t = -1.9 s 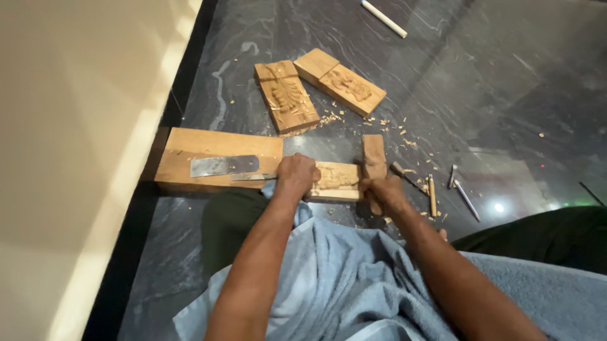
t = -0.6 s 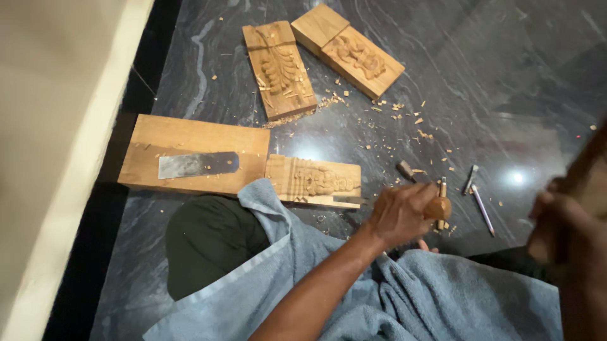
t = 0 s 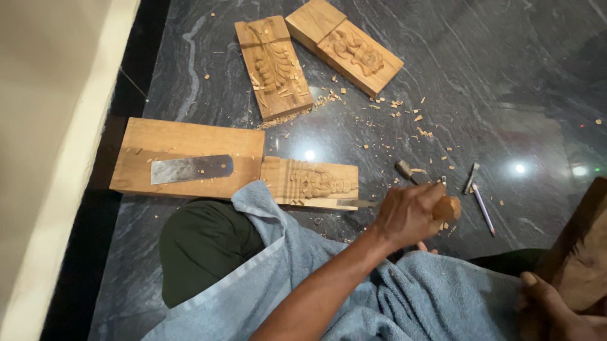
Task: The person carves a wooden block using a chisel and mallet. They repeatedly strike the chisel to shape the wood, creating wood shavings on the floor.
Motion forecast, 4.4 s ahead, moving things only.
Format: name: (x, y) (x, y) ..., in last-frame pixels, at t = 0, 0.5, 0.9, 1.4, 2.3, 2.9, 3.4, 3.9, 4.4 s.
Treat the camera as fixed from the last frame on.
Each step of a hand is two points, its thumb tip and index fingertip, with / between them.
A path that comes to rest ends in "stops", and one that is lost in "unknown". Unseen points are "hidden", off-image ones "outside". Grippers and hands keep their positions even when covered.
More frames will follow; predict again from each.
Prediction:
flat chisel with wooden handle: (398, 206) (400, 205) (397, 208) (393, 205) (399, 207) (394, 192) (390, 185) (389, 190) (396, 191)
brown wooden block mallet: (580, 258) (559, 237) (499, 232) (500, 226) (571, 240) (494, 217) (493, 200) (497, 204) (568, 214)
left hand: (441, 212)/(437, 199) (437, 212)/(440, 199) (434, 210)/(440, 202) (430, 201)/(435, 199) (444, 215)/(445, 206) (435, 185)/(439, 181) (431, 179)/(434, 169) (433, 181)/(435, 181) (433, 188)/(435, 183)
right hand: (527, 280)/(531, 295) (504, 266)/(526, 248) (472, 255)/(493, 227) (465, 248)/(485, 228) (520, 255)/(574, 240) (472, 239)/(506, 206) (469, 223)/(491, 196) (470, 221)/(495, 200) (521, 221)/(558, 220)

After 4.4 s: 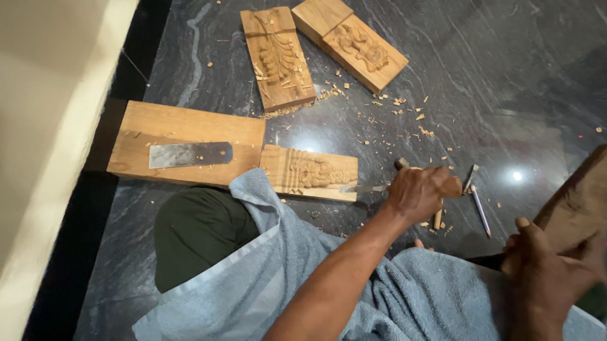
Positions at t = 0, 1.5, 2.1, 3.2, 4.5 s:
flat chisel with wooden handle: (399, 188) (388, 179) (397, 186) (390, 182) (388, 191)
brown wooden block mallet: (569, 216) (468, 199) (526, 198) (473, 202) (492, 215)
left hand: (436, 186)/(439, 181) (434, 168)/(430, 166) (442, 180)/(441, 176) (430, 176)/(429, 171) (426, 189)/(426, 186)
right hand: (522, 221)/(559, 221) (458, 220)/(472, 193) (490, 214)/(514, 200) (462, 222)/(480, 199) (461, 241)/(495, 217)

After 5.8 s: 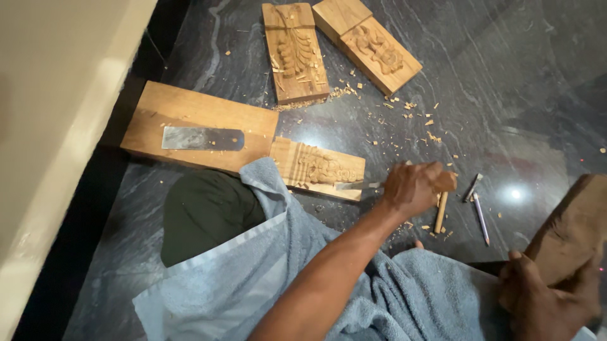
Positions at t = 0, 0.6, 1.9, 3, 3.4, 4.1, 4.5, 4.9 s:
flat chisel with wooden handle: (396, 184) (389, 175) (412, 202) (388, 192) (400, 197) (395, 187) (398, 198) (395, 198)
brown wooden block mallet: (564, 242) (474, 190) (587, 221) (471, 229) (514, 232) (589, 271) (594, 280) (587, 286)
left hand: (435, 180)/(436, 176) (431, 165)/(429, 160) (453, 203)/(458, 211) (438, 197)/(435, 191) (441, 207)/(444, 198) (444, 184)/(444, 182) (442, 206)/(441, 198) (437, 200)/(436, 198)
right hand: (519, 253)/(568, 235) (459, 212)/(485, 178) (540, 248)/(577, 239) (453, 251)/(483, 225) (477, 248)/(507, 242) (544, 271)/(529, 282) (544, 271)/(548, 282) (540, 279)/(560, 285)

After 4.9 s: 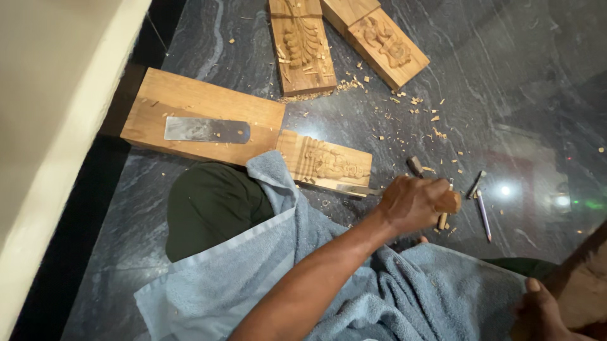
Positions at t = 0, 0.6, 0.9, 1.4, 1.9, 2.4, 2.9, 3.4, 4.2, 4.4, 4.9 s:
flat chisel with wooden handle: (398, 195) (392, 197) (389, 194) (391, 199) (387, 193) (395, 200) (390, 194) (385, 192) (407, 209) (405, 202) (397, 198)
brown wooden block mallet: (582, 284) (475, 239) (490, 235) (546, 250) (488, 233) (524, 238) (550, 250) (495, 234) (541, 247) (583, 275) (476, 241)
left hand: (440, 198)/(439, 196) (439, 204)/(438, 199) (432, 201)/(434, 192) (437, 200)/(434, 204) (422, 205)/(428, 195) (435, 214)/(436, 210) (432, 200)/(434, 193) (423, 199)/(425, 192) (447, 220)/(453, 228) (451, 208)/(450, 214) (444, 201)/(442, 196)
right hand: (537, 277)/(555, 283) (444, 258)/(483, 230) (455, 249)/(502, 228) (504, 269)/(562, 253) (446, 258)/(492, 228) (477, 254)/(522, 247) (443, 258)/(488, 229) (454, 251)/(486, 233) (492, 266)/(561, 247) (525, 283)/(578, 273) (458, 270)/(495, 240)

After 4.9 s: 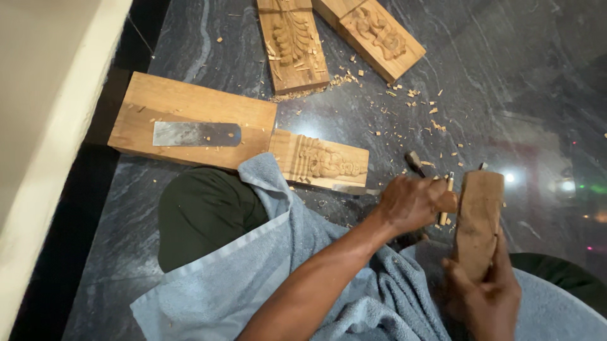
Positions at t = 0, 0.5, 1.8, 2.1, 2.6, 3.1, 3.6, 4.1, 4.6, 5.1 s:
flat chisel with wooden handle: (395, 195) (376, 191) (397, 198) (396, 196) (392, 192) (376, 190) (403, 203) (404, 190) (407, 183) (403, 176)
brown wooden block mallet: (476, 237) (459, 229) (534, 230) (551, 240) (476, 226) (455, 229) (591, 285) (556, 243) (551, 231) (505, 202)
left hand: (442, 197)/(440, 192) (432, 195)/(430, 198) (439, 198)/(445, 196) (441, 197)/(440, 193) (428, 198)/(438, 188) (417, 191)/(417, 188) (442, 208)/(445, 211) (453, 187)/(446, 190) (451, 176)/(448, 178) (442, 171)/(444, 165)
right hand: (459, 267)/(496, 235) (443, 249)/(476, 214) (489, 253)/(549, 230) (501, 259)/(546, 238) (454, 248)/(483, 223) (443, 256)/(472, 224) (536, 275)/(569, 269) (512, 261)/(555, 249) (508, 248)/(544, 238) (479, 225)/(501, 204)

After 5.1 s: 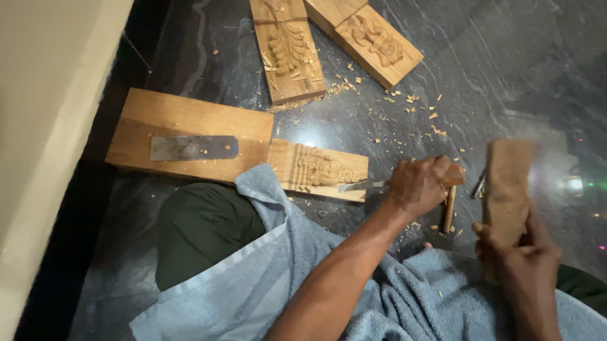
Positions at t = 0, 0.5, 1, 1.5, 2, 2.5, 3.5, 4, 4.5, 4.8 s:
flat chisel with wooden handle: (401, 182) (402, 180) (395, 178) (391, 176) (389, 186) (383, 192) (387, 188) (384, 182) (378, 179) (378, 176)
brown wooden block mallet: (506, 207) (498, 200) (480, 197) (484, 196) (471, 212) (468, 220) (469, 211) (474, 205) (458, 202) (471, 198)
left hand: (440, 175)/(442, 169) (450, 171)/(441, 169) (445, 169)/(436, 165) (442, 168)/(434, 163) (431, 188)/(434, 186) (425, 200)/(434, 194) (429, 189)/(434, 182) (429, 183)/(437, 174) (425, 173)/(427, 168) (428, 165)/(423, 166)
right hand: (480, 230)/(503, 208) (468, 223)/(489, 198) (465, 222)/(489, 193) (459, 218)/(477, 194) (449, 232)/(464, 213) (452, 241)/(476, 214) (455, 236)/(472, 216) (447, 232)/(464, 209) (444, 227)/(467, 193) (448, 222)/(477, 186)

